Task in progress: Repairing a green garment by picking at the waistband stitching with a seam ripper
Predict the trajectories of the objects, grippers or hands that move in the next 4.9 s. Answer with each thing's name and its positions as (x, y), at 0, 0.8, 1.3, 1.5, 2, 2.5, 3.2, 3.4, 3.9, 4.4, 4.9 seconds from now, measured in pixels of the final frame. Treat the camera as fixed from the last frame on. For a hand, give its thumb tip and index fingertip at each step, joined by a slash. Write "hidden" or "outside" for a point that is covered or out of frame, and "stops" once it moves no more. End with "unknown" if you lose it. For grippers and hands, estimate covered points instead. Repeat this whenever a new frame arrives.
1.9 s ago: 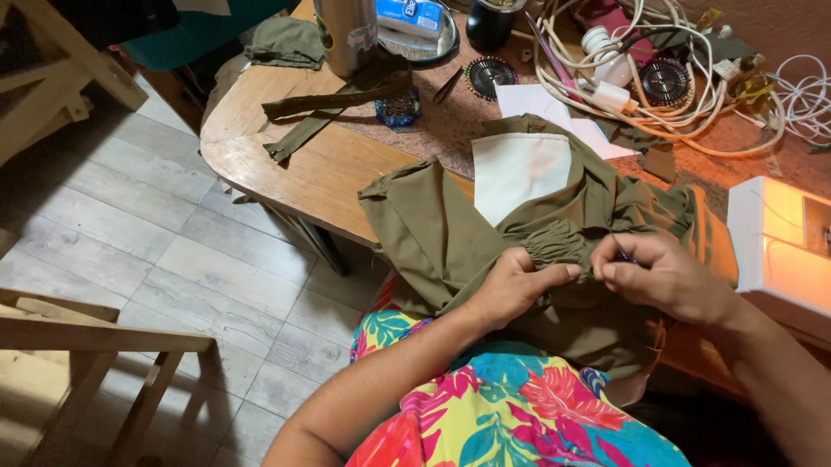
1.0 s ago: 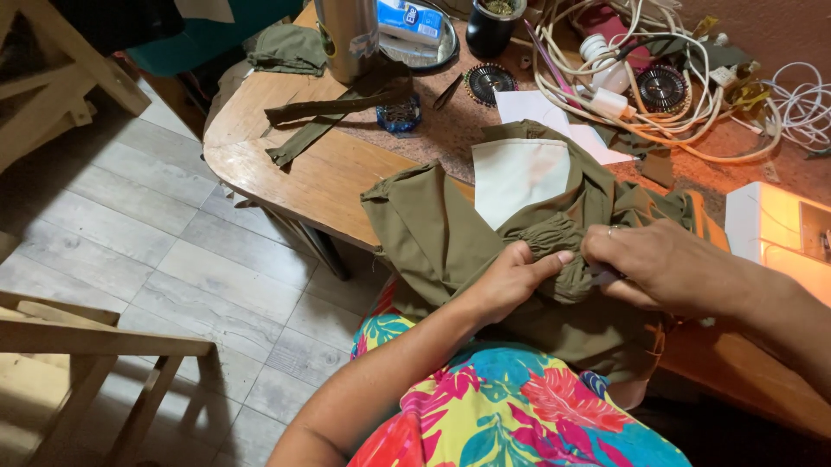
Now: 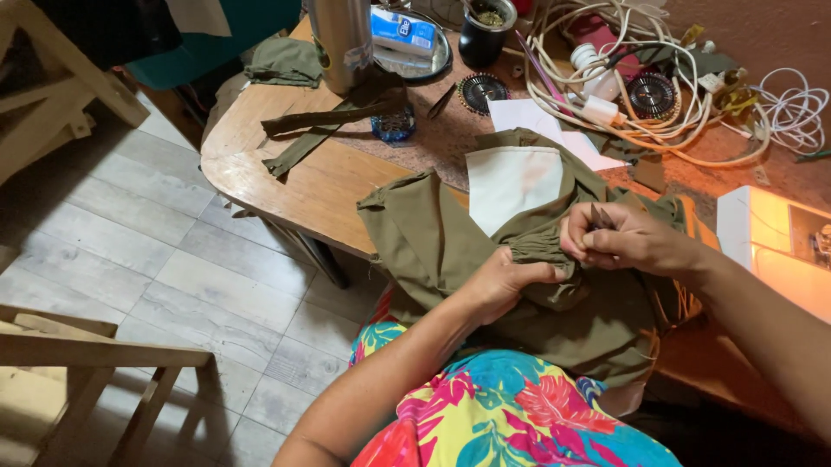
blue-handled thread snips: (601, 222) (646, 239) (599, 314) (604, 320) (625, 294) (607, 288) (619, 278) (614, 290) (641, 277) (609, 300) (611, 286)
left hand: (562, 275)/(560, 260) (549, 261)/(560, 254) (538, 241)/(537, 241) (542, 240)/(538, 242) (548, 263)/(553, 257) (556, 268)/(561, 264) (561, 265)/(561, 262) (562, 261)/(563, 262) (551, 251)/(555, 248) (547, 246)/(541, 250) (553, 251)/(552, 245)
right hand: (585, 238)/(584, 249) (596, 255)/(610, 257) (550, 308)/(573, 313) (556, 314)/(576, 319) (569, 277)/(576, 270) (571, 269)/(572, 262) (584, 277)/(578, 282) (578, 290)/(570, 296) (581, 281)/(603, 272) (560, 295)/(577, 297) (565, 266)/(564, 257)

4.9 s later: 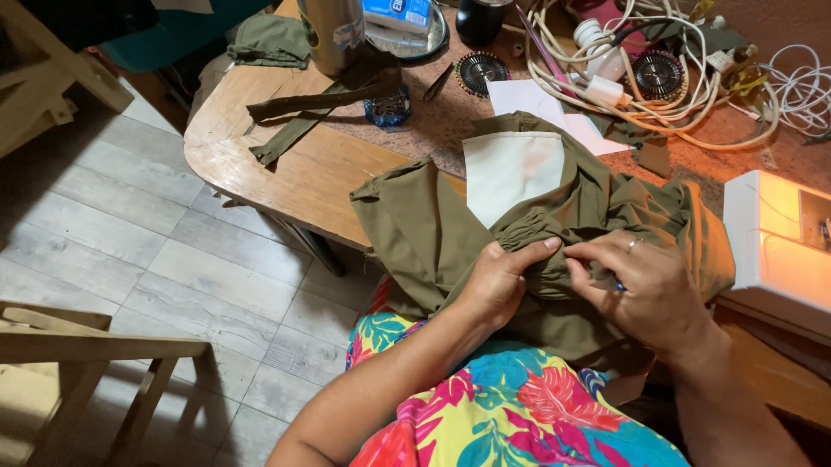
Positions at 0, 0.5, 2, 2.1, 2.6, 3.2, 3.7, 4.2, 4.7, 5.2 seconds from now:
blue-handled thread snips: (618, 282) (607, 264) (652, 260) (640, 264) (612, 261) (603, 260) (613, 296) (643, 292) (614, 272) (595, 281)
left hand: (557, 243)/(556, 237) (560, 248)/(562, 237) (557, 244)/(559, 235) (555, 244)/(557, 236) (556, 244)/(552, 252) (561, 246)/(549, 252) (544, 230)/(531, 247) (556, 239)/(557, 234) (561, 243)/(554, 248) (564, 240)/(558, 251)
right hand: (570, 260)/(569, 251) (585, 258)/(578, 258) (593, 269)/(601, 261) (579, 282)/(576, 248) (580, 267)/(573, 255) (577, 260)/(566, 265) (593, 294)/(596, 300) (594, 278)/(591, 257) (588, 266)/(581, 266) (572, 280)/(572, 271)

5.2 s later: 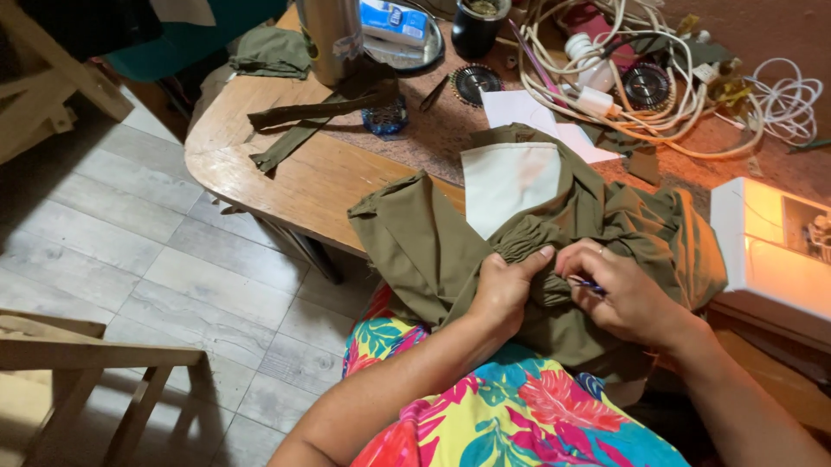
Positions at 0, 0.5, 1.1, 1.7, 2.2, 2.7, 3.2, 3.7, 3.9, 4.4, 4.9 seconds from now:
blue-handled thread snips: (588, 285) (638, 280) (598, 305) (560, 329) (560, 329) (560, 328) (560, 327) (565, 321) (572, 322) (574, 317) (576, 310)
left hand: (557, 246)/(552, 257) (546, 244)/(549, 243) (554, 264)/(552, 259) (554, 254)/(543, 261) (550, 247)/(545, 260) (549, 246)/(548, 257) (550, 247)/(544, 257) (568, 271)/(533, 283) (568, 271)/(545, 283) (563, 279)/(553, 274) (558, 278)/(549, 275)
right hand: (566, 285)/(566, 276) (599, 269)/(596, 261) (602, 287)/(587, 282) (554, 293)/(548, 322) (554, 295)/(550, 325) (555, 293)/(551, 323) (559, 292)/(551, 322) (566, 288)/(554, 310) (571, 282)/(565, 301) (574, 266)/(565, 299) (549, 297)/(551, 316)

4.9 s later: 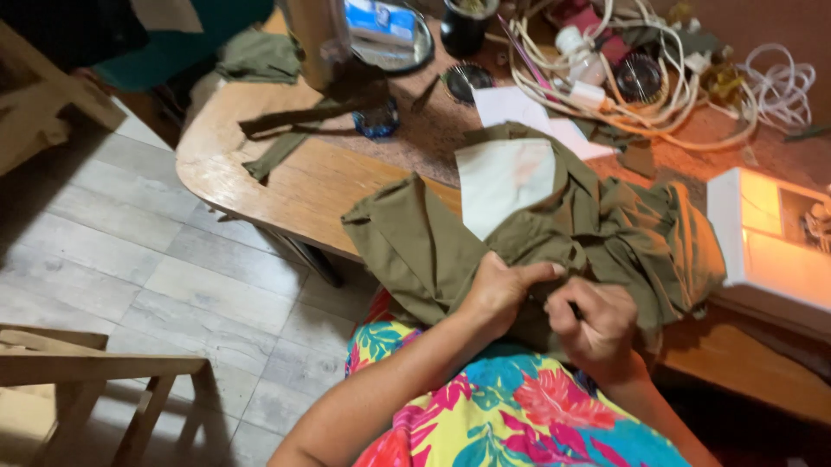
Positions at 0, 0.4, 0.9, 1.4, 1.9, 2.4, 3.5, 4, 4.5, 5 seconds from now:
blue-handled thread snips: (575, 310) (614, 284) (611, 285) (564, 298) (567, 301) (566, 306) (605, 297) (605, 287) (605, 293) (584, 318)
left hand: (557, 277)/(549, 274) (573, 251)/(555, 256) (559, 236)/(550, 234) (550, 246)/(545, 241) (550, 244)/(546, 241) (551, 244)/(546, 242) (551, 248)/(547, 244) (556, 244)/(549, 236) (555, 275)/(549, 256) (559, 274)/(553, 259)
right hand: (548, 297)/(551, 316) (570, 278)/(598, 264) (580, 278)/(594, 268) (553, 288)/(557, 297) (557, 278)/(569, 295) (559, 275)/(569, 294) (562, 272)/(568, 273) (562, 267)/(566, 266) (570, 278)/(567, 279) (558, 318)/(550, 310)

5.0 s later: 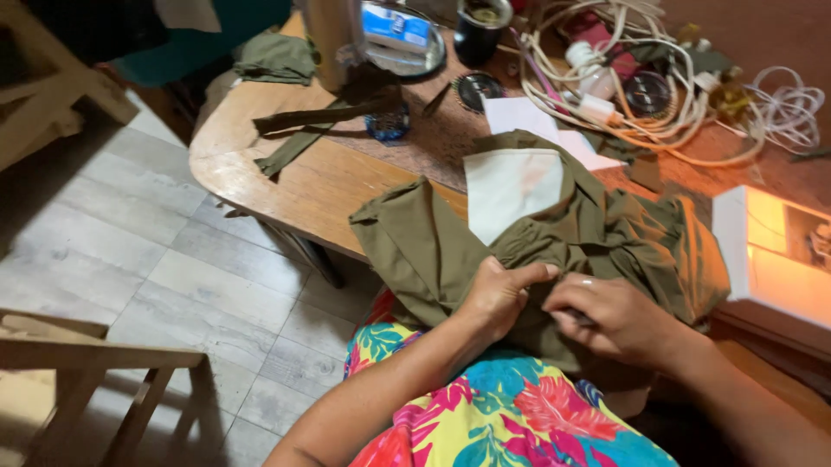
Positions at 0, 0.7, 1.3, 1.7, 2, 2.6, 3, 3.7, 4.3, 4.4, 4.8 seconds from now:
blue-handled thread snips: (580, 318) (609, 277) (584, 302) (568, 318) stops
left hand: (556, 274)/(550, 260) (549, 262)/(542, 262) (547, 258)/(541, 255) (546, 250)/(528, 258) (552, 250)/(546, 244) stops
right hand: (555, 317)/(547, 309) (569, 267)/(569, 266) (610, 280)/(588, 270) (557, 282)/(547, 307) (549, 278)/(548, 312) stops

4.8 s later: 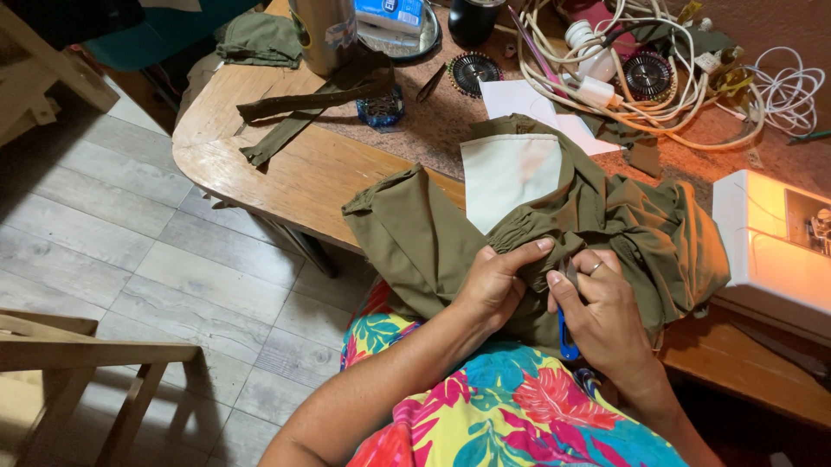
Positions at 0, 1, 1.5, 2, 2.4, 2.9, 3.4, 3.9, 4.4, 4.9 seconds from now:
blue-handled thread snips: (567, 315) (567, 315) (567, 315) (567, 315) (567, 315) (567, 314) (568, 316) (569, 313) (588, 285) (585, 287)
right hand: (554, 273)/(556, 312) (555, 272)/(557, 311) (555, 272)/(558, 312) (555, 271)/(557, 312) (554, 271)/(557, 311) (554, 270)/(556, 309) (553, 274)/(559, 310) (555, 272)/(558, 308) (565, 268)/(563, 301) (563, 274)/(573, 297)

